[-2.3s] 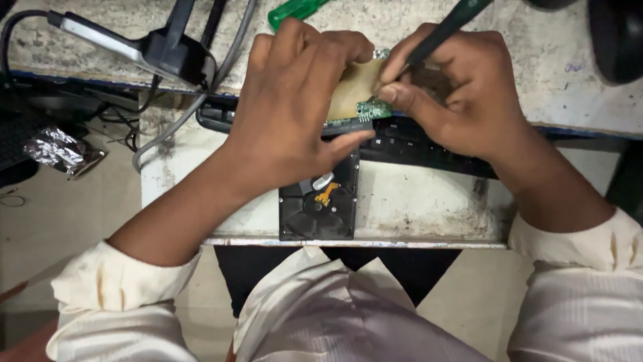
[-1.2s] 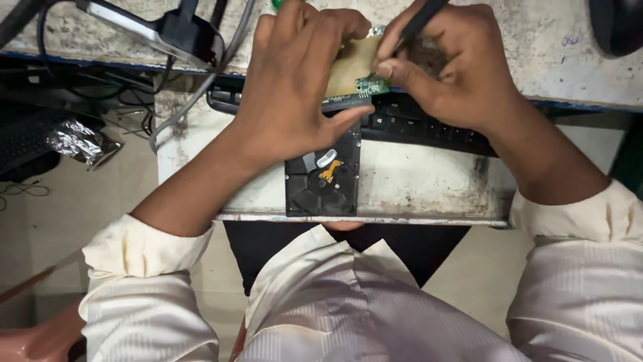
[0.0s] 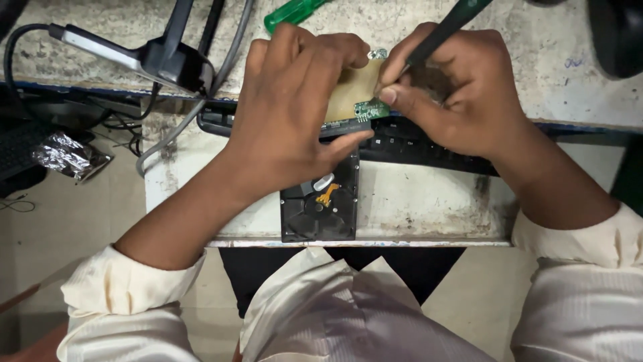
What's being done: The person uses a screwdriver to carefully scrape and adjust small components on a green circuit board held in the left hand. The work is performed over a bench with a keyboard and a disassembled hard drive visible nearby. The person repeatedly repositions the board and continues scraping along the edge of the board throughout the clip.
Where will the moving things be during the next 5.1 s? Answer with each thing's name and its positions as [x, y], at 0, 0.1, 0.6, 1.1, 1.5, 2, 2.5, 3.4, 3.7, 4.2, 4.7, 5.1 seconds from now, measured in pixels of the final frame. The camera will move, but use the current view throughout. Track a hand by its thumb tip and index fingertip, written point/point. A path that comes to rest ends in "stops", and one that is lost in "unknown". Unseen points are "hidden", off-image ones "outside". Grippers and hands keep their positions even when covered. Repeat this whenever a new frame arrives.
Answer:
green circuit board with tan foam pad: [352, 95] [349, 47] outside outside outside outside outside outside outside outside outside outside
dark precision screwdriver with yellow ring: [440, 34] outside outside outside outside outside outside outside outside outside outside outside
left hand: [362, 140]/[356, 64] [359, 96]/[356, 14] outside outside outside outside outside outside outside [327, 9]/outside [352, 29]/outside [371, 39]/outside
right hand: [381, 89]/[390, 81] [382, 46]/[388, 35] outside outside outside outside outside outside outside outside outside outside

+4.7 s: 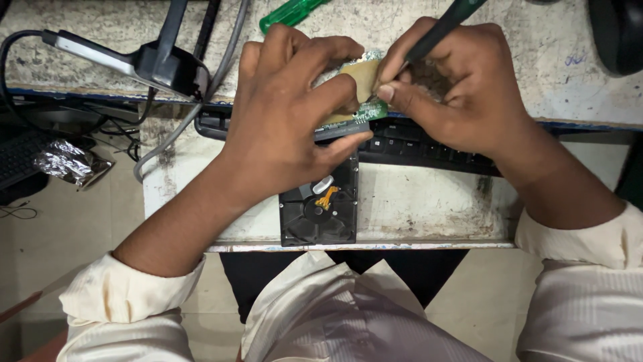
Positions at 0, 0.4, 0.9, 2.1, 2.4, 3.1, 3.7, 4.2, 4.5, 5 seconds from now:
green circuit board with tan foam pad: [359, 87] [380, 99] [399, 115] [443, 128] [446, 130] [464, 151] [474, 159] [479, 165] stops
dark precision screwdriver with yellow ring: [438, 32] [460, 46] [478, 64] [532, 78] [535, 80] [566, 86] [581, 99] [584, 104] [590, 104] [594, 106]
left hand: [362, 142]/[345, 106] [382, 153]/[368, 118] [397, 166]/[387, 133] [439, 176]/[430, 149] [439, 179]/[436, 148] [465, 183]/[487, 145] [478, 190]/[494, 152] [483, 195]/[504, 155] [485, 197]/[510, 156] [486, 200]/[507, 157]
right hand: [380, 88]/[390, 83] [400, 101]/[410, 96] [419, 116]/[430, 112] [461, 129]/[473, 125] [472, 134]/[480, 126] [498, 136]/[509, 128] [506, 143]/[518, 139] [509, 148]/[521, 144] [519, 149]/[531, 144] [520, 152]/[529, 144]

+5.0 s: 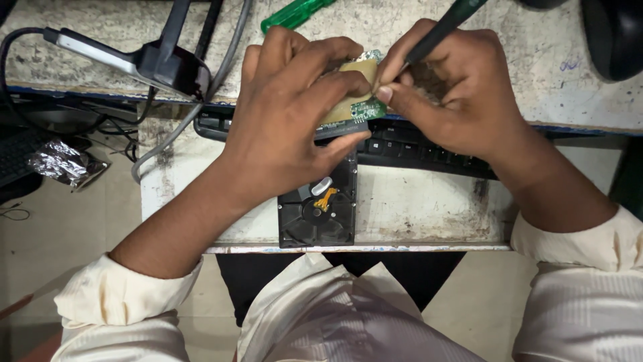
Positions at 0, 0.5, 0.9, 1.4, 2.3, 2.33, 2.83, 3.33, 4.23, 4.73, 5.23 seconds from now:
green circuit board with tan foam pad: [347, 106] [347, 105] [341, 103] [334, 105] [330, 107] [330, 108] [333, 112] [334, 107] [319, 126] stops
dark precision screwdriver with yellow ring: [438, 33] [438, 33] [431, 32] [421, 35] [419, 39] [419, 39] [422, 44] [416, 17] [399, 28] [401, 18] outside
left hand: [362, 144]/[362, 89] [361, 141]/[359, 94] [354, 140]/[352, 89] [347, 139]/[343, 91] [346, 142]/[344, 93] [346, 142]/[344, 93] [349, 147]/[342, 102] [345, 148]/[342, 85] unknown
right hand: [383, 89]/[388, 79] [380, 88]/[387, 80] [375, 88]/[384, 83] [366, 91]/[378, 88] [362, 98]/[369, 88] [363, 98]/[369, 88] [369, 102]/[375, 93] [394, 69]/[381, 57] [367, 87]/[353, 89] [369, 85]/[355, 88] [374, 83]/[359, 83]

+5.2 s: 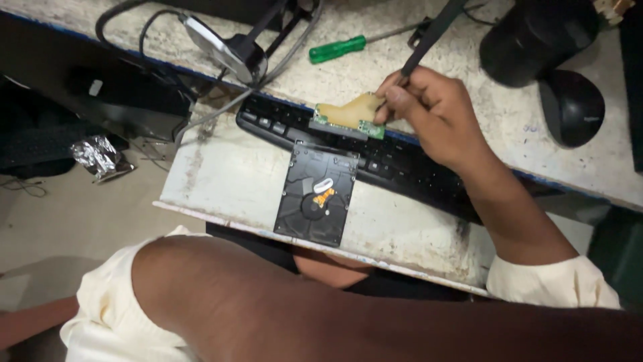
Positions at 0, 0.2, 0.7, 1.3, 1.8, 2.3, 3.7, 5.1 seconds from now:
green circuit board with tan foam pad: [351, 115] [349, 119] [353, 122] [345, 86] [344, 83] [343, 84] [326, 65] [313, 57]
dark precision screwdriver with yellow ring: [426, 44] [416, 60] [438, 37] [437, 21] [429, 40] [437, 45] [397, 107] [373, 123]
right hand: [392, 90]/[382, 93] [394, 95]/[385, 98] [392, 91]/[383, 90] [395, 61]/[388, 63] [385, 82]/[389, 69] [387, 83]/[394, 73] [362, 118]/[358, 110] [348, 131]/[337, 121]

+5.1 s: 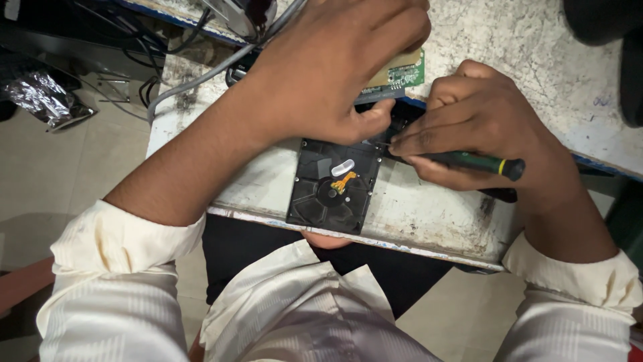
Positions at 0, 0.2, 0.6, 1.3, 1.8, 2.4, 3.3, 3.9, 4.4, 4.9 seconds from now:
green circuit board with tan foam pad: [390, 74] [391, 74] [391, 75] [397, 63] [403, 62] [402, 62] [403, 58] stops
dark precision screwdriver with yellow ring: [454, 158] [459, 158] [454, 157] [459, 147] [469, 145] [469, 146] [465, 142] [540, 61] [549, 52] [539, 52]
left hand: [382, 107]/[404, 41] [381, 106]/[400, 42] [384, 107]/[403, 43] [391, 99]/[414, 30] [396, 97]/[420, 29] [394, 97]/[424, 28] [392, 94]/[413, 29] [397, 90]/[420, 21] stops
right hand: [415, 161]/[404, 150] [419, 162]/[406, 150] [417, 161]/[404, 152] [417, 157]/[403, 143] [430, 156]/[412, 145] [427, 155]/[410, 144] [426, 152]/[409, 141] [471, 67]/[482, 56] [476, 55]/[493, 54] [470, 54]/[487, 50]

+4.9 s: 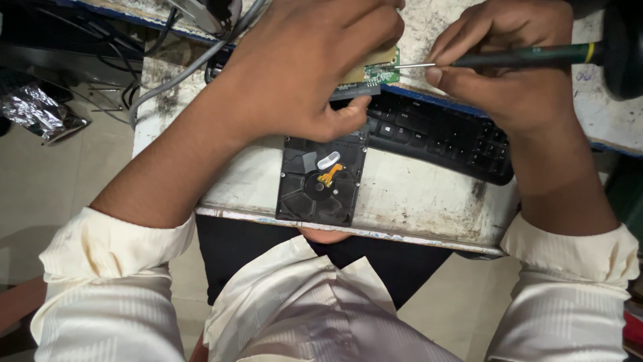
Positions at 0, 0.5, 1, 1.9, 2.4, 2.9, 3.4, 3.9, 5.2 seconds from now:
green circuit board with tan foam pad: [364, 70] [363, 72] [361, 70] [357, 68] [358, 69] [362, 67] [364, 72] [364, 72] [365, 88]
dark precision screwdriver with yellow ring: [497, 59] [495, 60] [518, 16] [496, 42] [498, 56] [501, 53] [503, 57] [504, 56] [504, 70]
left hand: [361, 104]/[376, 41] [361, 104]/[374, 40] [358, 102]/[375, 37] [353, 102]/[373, 31] [353, 103]/[374, 35] [357, 103]/[377, 38] [358, 104]/[378, 42] [358, 104]/[378, 43] [359, 119]/[380, 58]
right hand: [432, 63]/[448, 59] [431, 64]/[447, 63] [499, 22]/[474, 38] [436, 57]/[460, 57] [440, 59]/[471, 57] [445, 59]/[472, 59] [444, 61]/[472, 64] [444, 61]/[470, 64] [446, 74]/[475, 72]

